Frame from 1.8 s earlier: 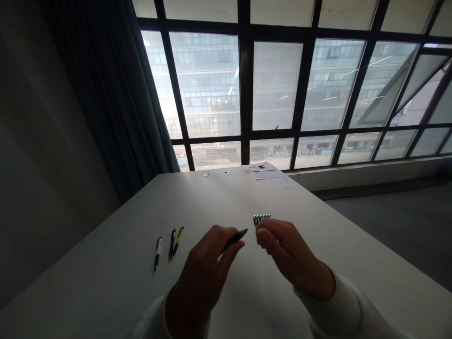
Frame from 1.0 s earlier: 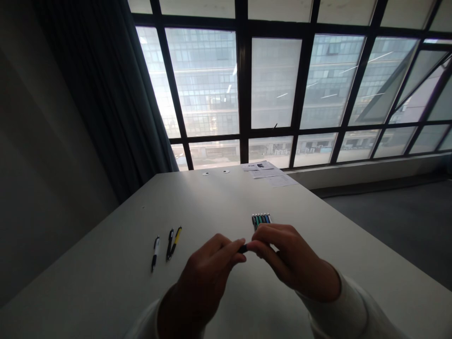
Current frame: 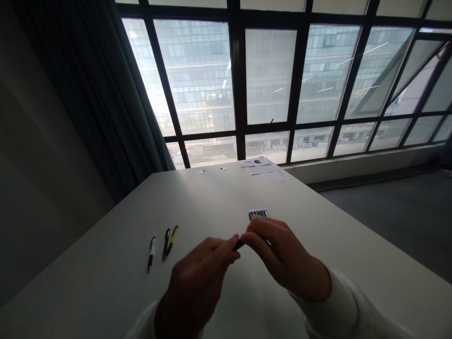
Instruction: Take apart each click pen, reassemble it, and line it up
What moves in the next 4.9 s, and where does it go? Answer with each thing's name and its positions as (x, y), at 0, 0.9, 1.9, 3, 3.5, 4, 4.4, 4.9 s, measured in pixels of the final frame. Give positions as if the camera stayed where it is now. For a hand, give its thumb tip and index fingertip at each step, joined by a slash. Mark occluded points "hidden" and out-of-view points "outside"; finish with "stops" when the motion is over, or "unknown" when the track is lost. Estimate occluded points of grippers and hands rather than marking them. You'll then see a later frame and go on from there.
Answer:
black click pen barrel: (235, 247) (229, 252) (229, 253) (223, 257) stops
silver pen tip cone: hidden (250, 238) (249, 238) hidden (266, 262) stops
left hand: (232, 256)/(245, 239) (240, 252)/(244, 244) (239, 252)/(242, 246) (233, 252)/(236, 255) stops
right hand: (245, 234)/(252, 248) (246, 249)/(243, 237) (247, 252)/(245, 237) (269, 261)/(262, 260) (273, 260)/(263, 256) (264, 267)/(257, 270) (272, 259)/(264, 257) (271, 262)/(263, 255)

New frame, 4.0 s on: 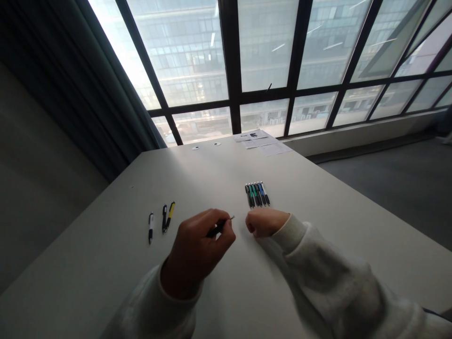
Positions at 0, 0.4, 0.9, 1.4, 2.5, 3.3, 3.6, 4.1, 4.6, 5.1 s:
thin ink refill: (232, 218) (232, 217) (231, 218) hidden (237, 213) (241, 216) stops
left hand: (226, 223)/(230, 226) (227, 224)/(231, 227) (228, 223)/(232, 226) (230, 222)/(236, 223) (237, 219)/(236, 227) (241, 222)/(238, 229) stops
right hand: (258, 233)/(252, 235) (266, 225)/(259, 224) (265, 228)/(258, 222) (238, 224)/(235, 218) (271, 235)/(272, 238) (264, 230)/(269, 236) (269, 231)/(269, 235) (265, 233)/(267, 236) stops

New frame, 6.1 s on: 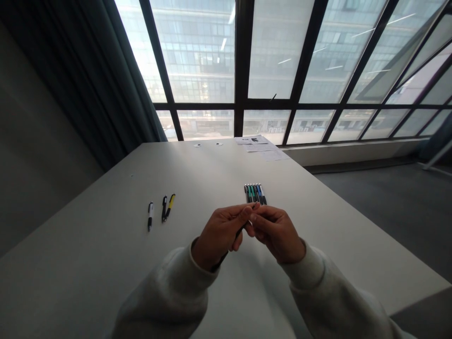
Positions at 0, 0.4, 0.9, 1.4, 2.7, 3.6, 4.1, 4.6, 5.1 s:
black click pen barrel: (232, 240) (215, 239) (225, 225) (227, 241) (232, 243) (235, 242) (235, 242) (234, 243) (223, 227)
thin ink refill: (273, 198) (283, 191) (247, 230) (250, 237) (250, 237) (250, 237) (250, 237) (249, 236) (246, 246)
left hand: (254, 208)/(261, 206) (232, 195)/(239, 196) (231, 210)/(232, 199) (235, 227)/(229, 222) (238, 230)/(231, 224) (231, 252)/(219, 260) (232, 252)/(219, 261) (231, 241)/(223, 253) (223, 226)/(222, 229)
right hand: (250, 217)/(248, 220) (280, 187)/(281, 192) (249, 231)/(250, 236) (257, 221)/(261, 228) (261, 231)/(265, 235) (262, 230)/(265, 234) (263, 231)/(266, 236) (252, 245)/(256, 247) (262, 250)/(256, 252)

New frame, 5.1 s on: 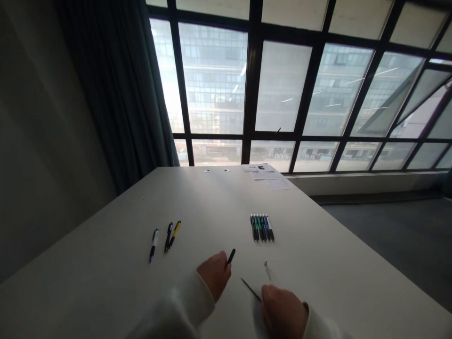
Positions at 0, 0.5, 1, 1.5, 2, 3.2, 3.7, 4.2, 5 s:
black click pen barrel: (227, 265) (218, 237) (249, 259) (248, 254) (251, 259) (250, 253) (249, 251) (249, 247) (261, 257)
thin ink refill: (252, 291) (266, 264) (288, 222) (288, 218) (263, 229) (253, 233) (250, 229) (249, 230) (257, 241)
small metal spring: (268, 273) (268, 273) (268, 273) (268, 273) (268, 273) (268, 273) hidden hidden (264, 232)
left hand: (228, 264)/(227, 267) (223, 221)/(226, 212) (256, 258)/(259, 259) (252, 257)/(256, 248) (258, 256)/(262, 249) (253, 251)/(254, 247) (254, 248)/(250, 242) (251, 246)/(251, 241) (265, 256)/(265, 252)

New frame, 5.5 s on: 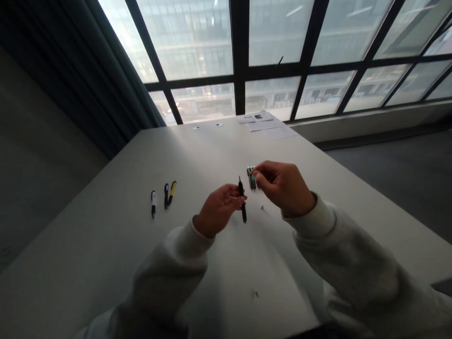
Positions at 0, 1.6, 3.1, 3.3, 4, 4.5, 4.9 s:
black click pen barrel: (242, 201) (242, 218) (235, 243) (234, 230) (226, 196) stops
thin ink refill: (239, 178) (246, 196) (239, 214) (237, 201) hidden hidden hidden
small metal spring: (256, 294) hidden hidden hidden (227, 171) stops
left hand: (245, 205)/(242, 199) (248, 221)/(245, 210) (241, 245)/(238, 229) (241, 233)/(239, 219) (229, 197)/(232, 190) stops
right hand: (256, 184)/(254, 190) (269, 243)/(267, 245) unknown

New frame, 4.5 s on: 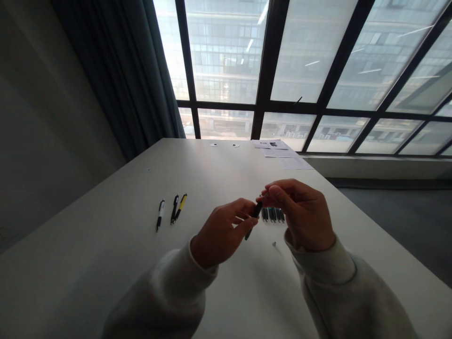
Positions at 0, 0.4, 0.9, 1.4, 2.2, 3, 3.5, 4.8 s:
silver pen tip cone: (274, 244) (274, 244) (274, 244) (274, 244) (274, 205) (271, 212) (270, 217) (271, 207)
right hand: (270, 188)/(268, 189) (267, 191)/(266, 192) (261, 202)/(260, 201) (278, 248)/(275, 231) (277, 212)/(277, 203) (275, 218)/(269, 208) (272, 222)/(268, 218) (270, 210)/(277, 215)

